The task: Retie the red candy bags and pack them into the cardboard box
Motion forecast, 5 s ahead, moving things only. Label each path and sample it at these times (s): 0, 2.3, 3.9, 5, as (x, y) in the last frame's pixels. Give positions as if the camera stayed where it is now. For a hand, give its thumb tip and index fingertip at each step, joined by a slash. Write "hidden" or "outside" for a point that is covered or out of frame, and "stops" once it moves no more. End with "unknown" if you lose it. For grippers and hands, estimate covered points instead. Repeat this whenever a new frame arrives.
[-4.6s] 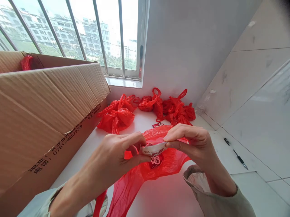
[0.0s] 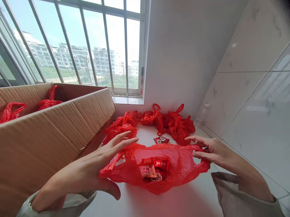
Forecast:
red plastic candy bag: (154, 169) (146, 153) (150, 149) (144, 153)
left hand: (119, 193)/(134, 140) (155, 139)/(151, 136) (131, 143)/(125, 149) (130, 151)/(124, 155)
right hand: (192, 151)/(184, 144) (156, 131)/(156, 131) (174, 145)/(173, 149) (145, 158)/(142, 141)

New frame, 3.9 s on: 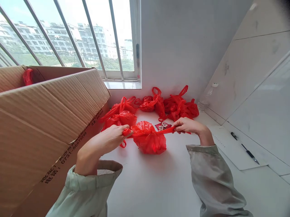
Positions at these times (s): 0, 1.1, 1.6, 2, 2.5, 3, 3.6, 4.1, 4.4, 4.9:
red plastic candy bag: (150, 139) (143, 143) (112, 142) (101, 149) (101, 156) stops
red plastic candy bag: (148, 105) (148, 105) (148, 105) (148, 105) (143, 108) (147, 143) (157, 148) (156, 152) (159, 153) (156, 144)
left hand: (128, 133)/(121, 140) (126, 142)/(119, 147) (93, 136)/(96, 136) (101, 135)/(102, 140) (101, 143)/(100, 143) unknown
right hand: (176, 131)/(175, 135) (145, 148)/(141, 130) (117, 132)/(116, 133) (108, 138)/(103, 131) (148, 111)/(145, 110) (164, 137)/(159, 137) (164, 146)/(164, 146) (171, 149)/(168, 140) (166, 144)/(163, 147) (186, 134)/(185, 132)

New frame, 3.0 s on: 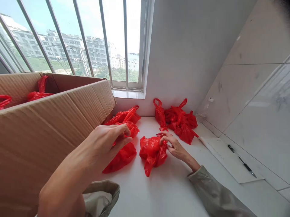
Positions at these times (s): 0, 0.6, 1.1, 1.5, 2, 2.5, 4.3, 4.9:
red plastic candy bag: (153, 151) (163, 157) (162, 160) (165, 162) (163, 152) (160, 157) (161, 170) (166, 172)
right hand: (168, 146)/(163, 145) (167, 156)/(168, 156) (174, 159)/(172, 149) (170, 153)/(167, 156) (189, 144)/(187, 142) (176, 158)/(172, 158) (163, 168)/(163, 167) (178, 172)/(177, 147)

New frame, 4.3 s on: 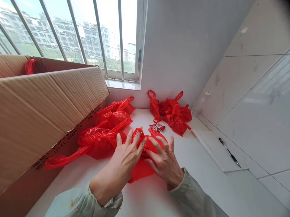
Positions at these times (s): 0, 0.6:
red plastic candy bag: (145, 157) (151, 159)
right hand: (149, 155)/(149, 154) (166, 161)/(167, 137)

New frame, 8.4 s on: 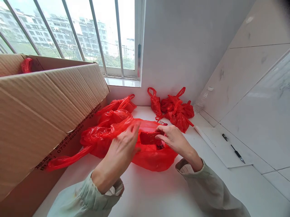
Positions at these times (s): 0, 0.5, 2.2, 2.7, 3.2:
red plastic candy bag: (153, 149) (151, 157) (151, 154) stops
dark red candy packet: hidden hidden hidden (149, 149) (151, 140)
left hand: (135, 146)/(142, 127) (132, 176)/(151, 142) (141, 148)/(145, 147) (145, 152)/(149, 148) (151, 143)/(151, 141)
right hand: (156, 136)/(156, 137) (153, 137)/(149, 137) (158, 153)/(154, 152) (154, 152)/(152, 151) (153, 146)/(154, 145)

